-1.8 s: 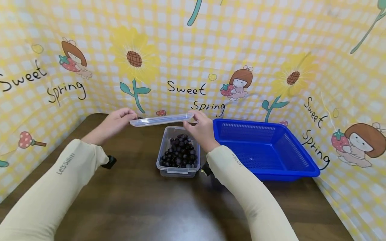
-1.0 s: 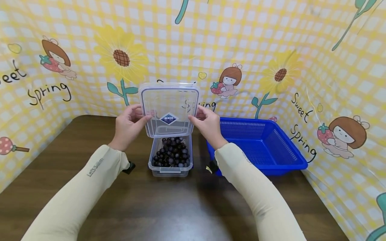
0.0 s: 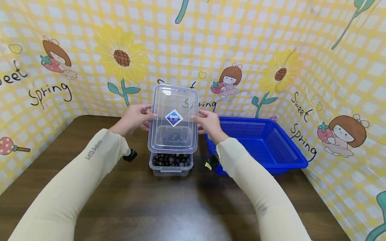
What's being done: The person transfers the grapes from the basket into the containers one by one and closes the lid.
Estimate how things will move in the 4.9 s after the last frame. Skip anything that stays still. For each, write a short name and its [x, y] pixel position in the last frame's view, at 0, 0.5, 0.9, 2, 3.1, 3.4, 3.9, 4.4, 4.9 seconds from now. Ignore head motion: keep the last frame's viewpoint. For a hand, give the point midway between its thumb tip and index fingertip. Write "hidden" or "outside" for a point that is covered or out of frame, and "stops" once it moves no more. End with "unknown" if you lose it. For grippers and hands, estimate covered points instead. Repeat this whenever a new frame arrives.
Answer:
clear plastic lid with diamond label: [174, 119] [172, 124] [172, 128] [173, 137] [172, 141] stops
left hand: [151, 110] [151, 117] [150, 124] [152, 133] [151, 139] stops
right hand: [187, 113] [186, 121] [183, 127] [183, 136] [183, 143] stops

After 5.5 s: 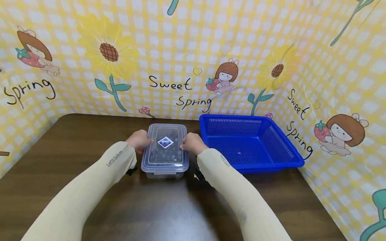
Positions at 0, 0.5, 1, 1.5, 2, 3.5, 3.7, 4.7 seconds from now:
clear plastic lid with diamond label: [165, 146] [158, 146] [152, 147] stops
clear plastic container of grapes: [165, 155] [158, 155] [152, 156] stops
left hand: [145, 141] [138, 141] [132, 144] stops
right hand: [178, 146] [171, 147] [167, 142] [170, 146] stops

